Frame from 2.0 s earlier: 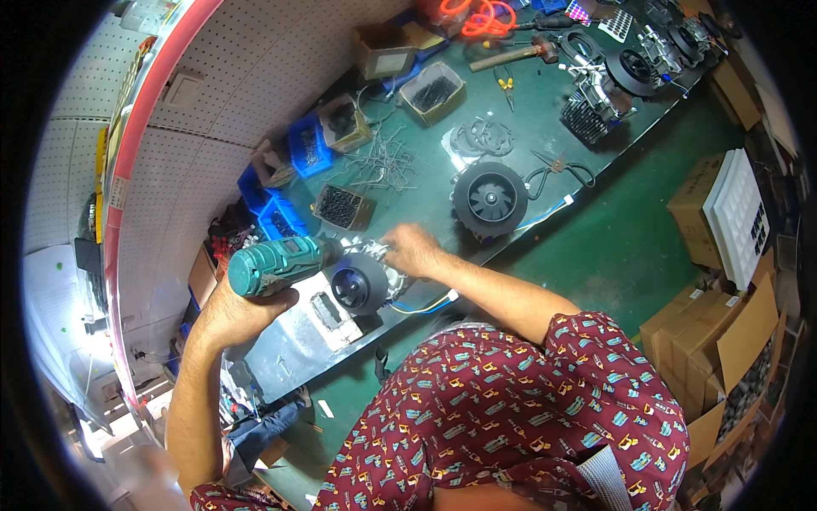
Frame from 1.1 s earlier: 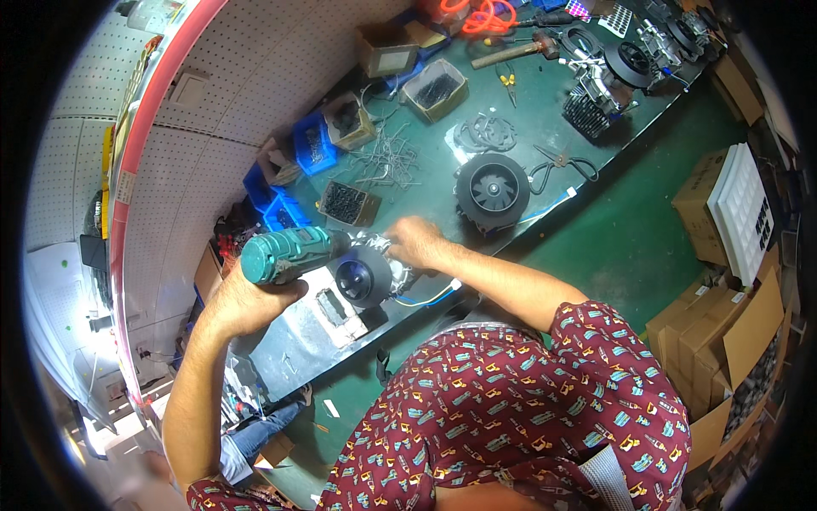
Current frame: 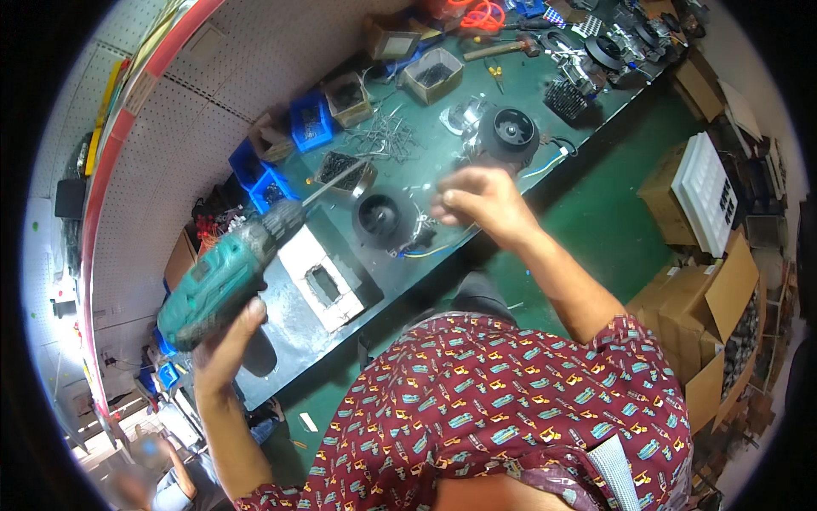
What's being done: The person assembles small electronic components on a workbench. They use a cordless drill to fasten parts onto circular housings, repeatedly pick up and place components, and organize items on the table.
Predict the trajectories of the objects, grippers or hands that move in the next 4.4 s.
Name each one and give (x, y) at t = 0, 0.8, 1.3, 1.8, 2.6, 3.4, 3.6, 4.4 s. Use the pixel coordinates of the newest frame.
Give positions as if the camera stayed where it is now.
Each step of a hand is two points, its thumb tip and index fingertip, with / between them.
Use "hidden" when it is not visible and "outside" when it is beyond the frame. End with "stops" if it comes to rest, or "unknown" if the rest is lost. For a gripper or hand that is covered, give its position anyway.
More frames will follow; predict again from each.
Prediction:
teal cordless drill: (223, 284) (286, 354) (283, 348) (294, 334) (314, 278) (321, 266) (325, 276) (328, 267)
left hand: (262, 310)/(248, 286) (306, 380)/(300, 361) (302, 368)/(295, 358) (306, 352)/(303, 340) (311, 308)/(308, 289) (311, 301)/(312, 279) (311, 306)/(309, 286) (326, 300)/(330, 275)
right hand: (447, 196)/(438, 192) (404, 275)/(399, 274) (387, 263)/(377, 268) (394, 263)/(384, 265) (404, 236)/(417, 200) (404, 242)/(416, 205) (402, 243)/(417, 206) (404, 237)/(416, 203)

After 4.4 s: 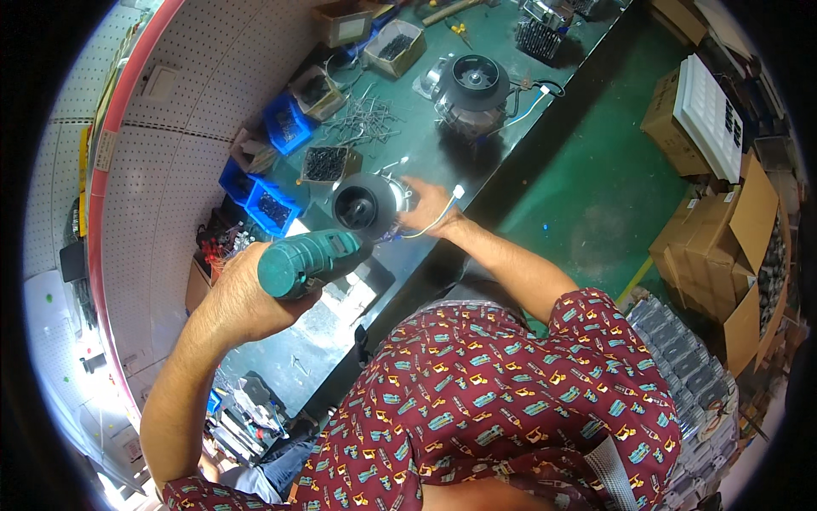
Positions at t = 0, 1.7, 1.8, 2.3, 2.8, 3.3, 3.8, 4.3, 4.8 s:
teal cordless drill: (309, 262) (301, 253) (296, 254) (306, 263) (307, 259) (293, 214) (313, 186) (327, 187) (327, 194)
small engine assembly with black fan housing: (368, 207) (369, 199) (369, 199) (369, 199) (369, 199) (369, 199) (369, 199) (384, 200) (381, 200)
left hand: (313, 295)/(313, 269) (309, 294)/(309, 265) (306, 294)/(307, 264) (337, 287)/(328, 263) (338, 287)/(330, 265) (318, 254)/(316, 208) (326, 229)/(327, 193) (328, 224)/(327, 197) (330, 231)/(324, 210)
right hand: (397, 215)/(405, 178) (424, 190)/(418, 183) (427, 189)/(418, 185) (426, 170)/(421, 161) (428, 164)/(422, 163) (426, 189)/(408, 180) (423, 198)/(403, 188) (396, 216)/(400, 169) (392, 220)/(391, 178)

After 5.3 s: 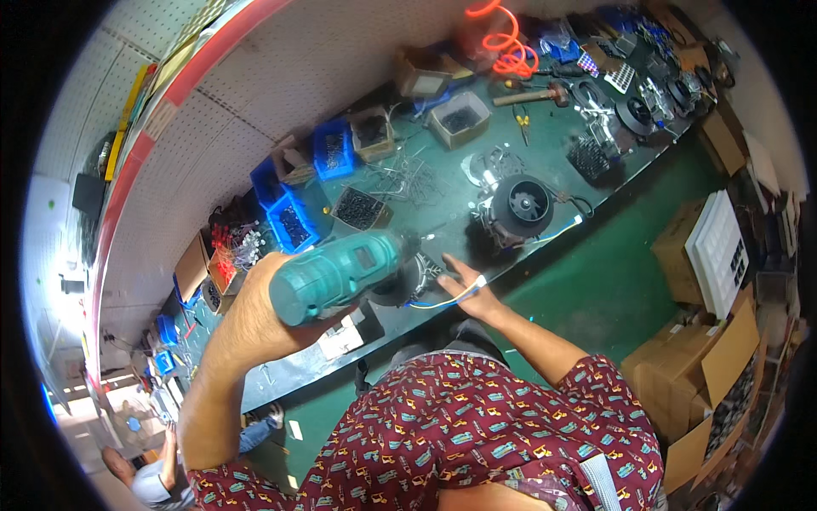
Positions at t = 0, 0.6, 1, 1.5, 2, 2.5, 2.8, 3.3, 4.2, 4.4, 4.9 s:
teal cordless drill: (337, 275) (302, 345) (313, 379) (287, 350) (273, 357) (274, 356) (272, 355) (287, 344) (342, 257) (347, 258) (359, 252)
left hand: (354, 311)/(343, 284) (301, 353)/(294, 340) (301, 377)/(295, 367) (279, 360)/(274, 345) (270, 376)/(273, 361) (279, 379)/(280, 361) (278, 377)/(277, 365) (291, 363)/(288, 355) (292, 309)/(302, 278) (295, 308)/(303, 279) (300, 306)/(303, 283)
right hand: (442, 281)/(445, 257) (365, 196)/(363, 194) (375, 206)/(371, 205) (284, 192)/(288, 177) (352, 302)/(352, 297) (370, 298)/(368, 297) (370, 300)/(369, 299) (362, 293)/(362, 284) (443, 317)/(459, 275) (416, 292)/(453, 258) (413, 291)/(439, 258)

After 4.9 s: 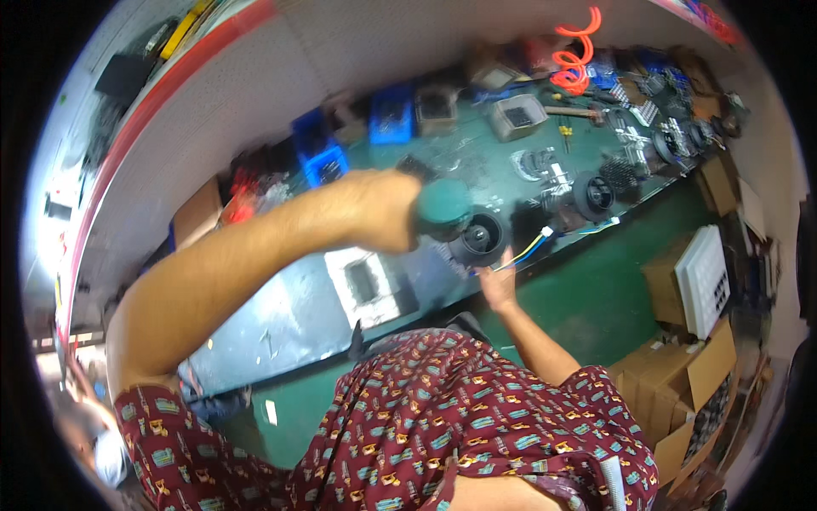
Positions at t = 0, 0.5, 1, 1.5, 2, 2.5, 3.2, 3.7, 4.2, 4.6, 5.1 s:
teal cordless drill: (443, 210) (299, 243) (312, 292) (354, 289) hidden hidden hidden hidden hidden hidden hidden
black pneumatic screwdriver with orange coiled hose: hidden hidden hidden (620, 102) (620, 102) (592, 96) (601, 95) (702, 99) (720, 121) (746, 110) (729, 106)
left hand: (403, 245)/(404, 223) (308, 269)/(287, 241) (307, 293)/(297, 286) (318, 123)/(311, 115) (628, 80)/(624, 74) (582, 99)/(577, 96) (593, 102)/(591, 86) (691, 99)/(700, 95) (722, 129)/(708, 118) (737, 103)/(734, 95) (721, 107)/(720, 102)
right hand: (468, 262)/(491, 235) (466, 273)/(502, 242) (540, 365)/(551, 360) (567, 352)/(571, 347) (612, 349)/(612, 348) (632, 355)/(630, 361) (694, 273)/(692, 275) (721, 122)/(713, 117) (726, 139)/(721, 131) (726, 132)/(722, 128) (688, 144)/(680, 129)

